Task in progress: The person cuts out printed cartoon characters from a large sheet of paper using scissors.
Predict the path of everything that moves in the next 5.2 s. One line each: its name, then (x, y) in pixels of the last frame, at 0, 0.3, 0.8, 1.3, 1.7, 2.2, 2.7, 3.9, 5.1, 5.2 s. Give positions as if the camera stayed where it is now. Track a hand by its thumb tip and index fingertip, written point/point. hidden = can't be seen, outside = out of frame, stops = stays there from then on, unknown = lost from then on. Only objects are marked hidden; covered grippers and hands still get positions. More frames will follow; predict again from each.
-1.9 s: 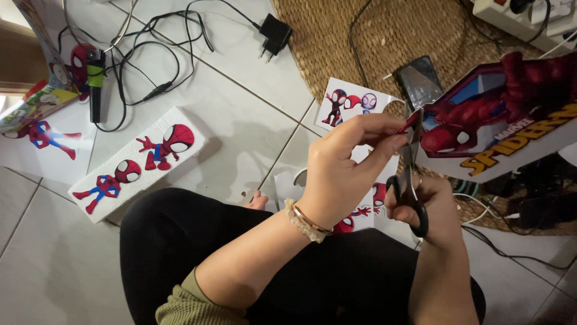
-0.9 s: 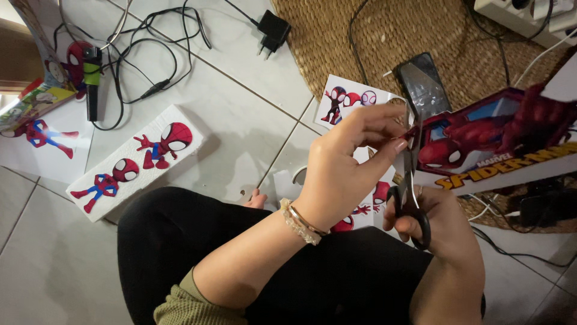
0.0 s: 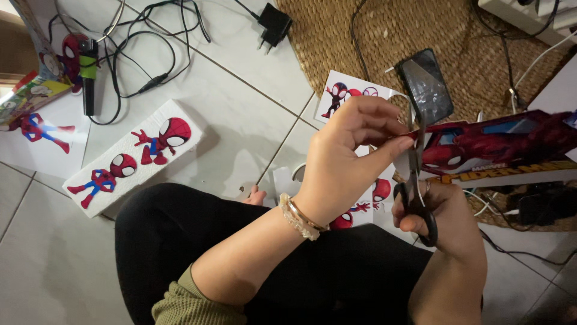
Spider-Man logo paper sheet: (500, 149) (498, 152) (494, 153) (494, 151) (493, 145) (494, 146) (498, 140) (502, 136) (498, 135) (498, 135)
left hand: (408, 141)/(395, 116) (408, 142)/(397, 112) (409, 144)/(397, 112) (410, 143)/(396, 114) (406, 141)/(389, 113) (407, 142)/(388, 112) (407, 141)/(387, 113) (411, 148)/(390, 121) (410, 149)/(397, 128) (410, 148)/(397, 130)
right hand: (401, 225)/(399, 214) (401, 226)/(400, 213) (403, 226)/(403, 218) (403, 224)/(403, 216) (408, 224)/(405, 218) (404, 225)/(406, 218) (403, 225)/(403, 216) (408, 230)/(409, 218) (414, 235)/(407, 216) (412, 235)/(408, 218)

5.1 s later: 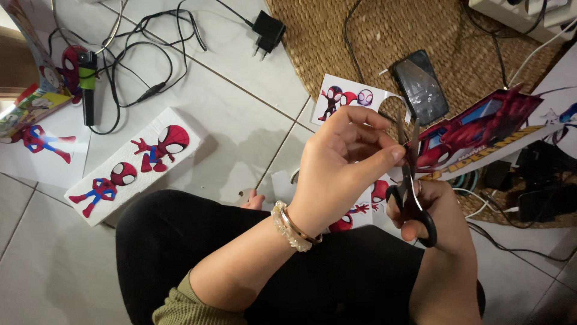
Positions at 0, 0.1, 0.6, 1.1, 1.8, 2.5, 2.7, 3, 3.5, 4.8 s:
black-handled scissors: (408, 182) (408, 182) (409, 182) (413, 181) (414, 180) (413, 178) (413, 178) (413, 177) (414, 181) (385, 205)
Spider-Man logo paper sheet: (482, 135) (482, 135) (493, 119) (492, 110) (500, 107) (503, 110) (503, 109) (505, 110) (506, 119) (444, 120)
left hand: (398, 151)/(386, 131) (399, 150)/(386, 132) (399, 151)/(397, 136) (404, 154)/(396, 147) (407, 155)/(408, 144) (408, 153)/(408, 142) (406, 154)/(407, 143) (405, 153)/(406, 142) (405, 156)/(407, 145) (377, 135)/(367, 126)
right hand: (408, 235)/(401, 217) (405, 235)/(403, 219) (408, 232)/(401, 217) (414, 233)/(404, 221) (411, 230)/(410, 220) (408, 230)/(407, 219) (409, 230)/(405, 221) (406, 230)/(405, 218) (409, 229)/(409, 218) (384, 247)/(390, 223)

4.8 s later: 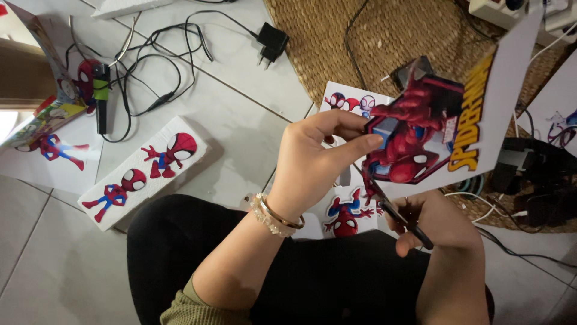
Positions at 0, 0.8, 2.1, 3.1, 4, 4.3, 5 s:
black-handled scissors: (389, 209) (387, 209) (412, 202) (434, 196) (405, 200) (396, 198) (389, 200)
Spider-Man logo paper sheet: (442, 125) (435, 131) (469, 98) (469, 85) (471, 100) (454, 108) (445, 121)
left hand: (378, 140)/(368, 132) (380, 143)/(370, 137) (389, 150)/(368, 145) (394, 156)/(365, 150) (387, 144)/(369, 134) (381, 136)/(374, 131) (374, 133)/(372, 140)
right hand: (389, 251)/(395, 227) (402, 252)/(394, 232) (421, 255)/(420, 227) (446, 250)/(417, 223) (412, 248)/(422, 221) (404, 247)/(415, 224) (396, 245)/(399, 229)

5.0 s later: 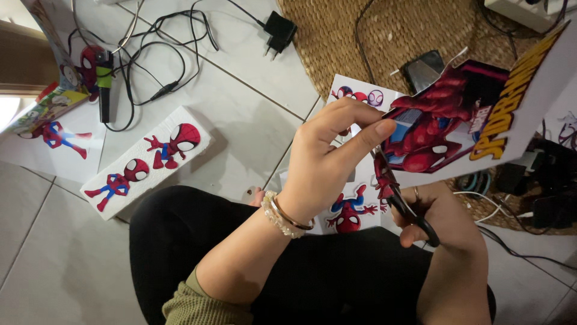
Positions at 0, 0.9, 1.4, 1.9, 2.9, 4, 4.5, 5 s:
black-handled scissors: (397, 196) (414, 174) (409, 172) (406, 171) (398, 183) (415, 180) (423, 176) (425, 178)
Spider-Man logo paper sheet: (464, 116) (471, 92) (481, 102) (454, 77) (449, 126) (490, 152) (510, 133) (511, 134)
left hand: (388, 126)/(385, 134) (418, 147)/(404, 121) (409, 143)/(409, 130) (407, 140)/(413, 128) (383, 121)/(389, 111) (419, 156)/(411, 137) (425, 157)/(424, 146) (425, 159)/(427, 146)
right hand: (402, 242)/(405, 225) (417, 209)/(396, 206) (408, 211)/(388, 211) (410, 219)/(379, 205) (414, 245)/(390, 220) (420, 242)/(392, 214) (429, 237)/(387, 206) (434, 248)/(392, 211)

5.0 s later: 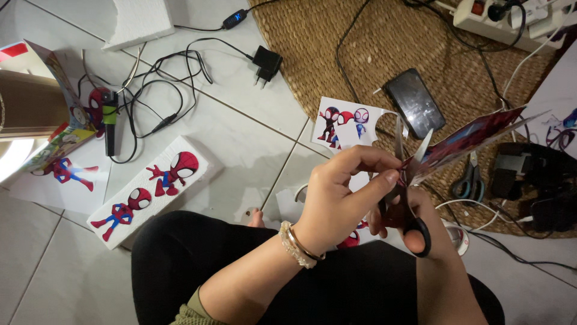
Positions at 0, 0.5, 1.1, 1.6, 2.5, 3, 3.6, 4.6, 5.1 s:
black-handled scissors: (403, 190) (403, 190) (402, 190) (402, 190) (393, 195) (391, 205) (542, 178) (518, 190) (395, 208)
Spider-Man logo paper sheet: (464, 144) (465, 146) (476, 155) (479, 164) (456, 168) (412, 119) (429, 188) (406, 171) (383, 160)
left hand: (394, 172)/(394, 160) (397, 175)/(395, 162) (393, 171)/(393, 161) (395, 171)/(394, 160) (382, 160)/(385, 156) (334, 131)/(342, 125) (388, 168)/(395, 154) (368, 142)/(365, 139) (342, 134)/(340, 137)
right hand: (414, 256)/(377, 223) (413, 254)/(381, 224) (404, 253)/(381, 226) (394, 254)/(381, 219) (388, 257)/(379, 225) (408, 255)/(386, 238) (464, 178)/(491, 163) (442, 177)/(467, 177) (389, 251)/(388, 238)

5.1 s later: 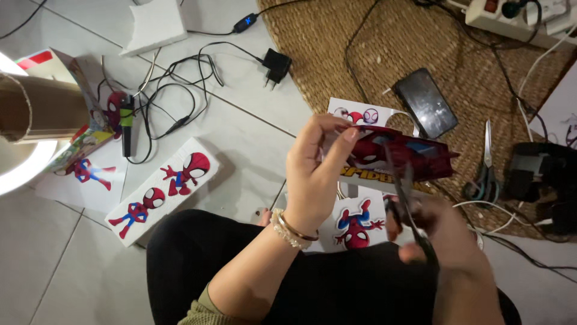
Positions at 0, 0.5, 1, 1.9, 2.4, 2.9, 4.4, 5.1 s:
black-handled scissors: (405, 206) (396, 197) (402, 194) stops
Spider-Man logo paper sheet: (392, 157) (417, 162) (432, 173) (430, 175) (431, 174) (433, 173) (430, 176) (426, 175)
left hand: (351, 131)/(350, 134) (367, 143)/(364, 145) (384, 158)/(380, 158) (380, 158)/(377, 154) (379, 157)/(377, 157) (380, 158)/(377, 160) (388, 158)/(382, 158) (389, 162)/(382, 162)
right hand: (398, 249)/(398, 237) (398, 241)/(384, 228) (409, 243)/(388, 231) (406, 243)/(393, 237) (402, 243)/(389, 235) (410, 244)/(390, 242) (400, 242)/(391, 236) (407, 245)/(395, 232)

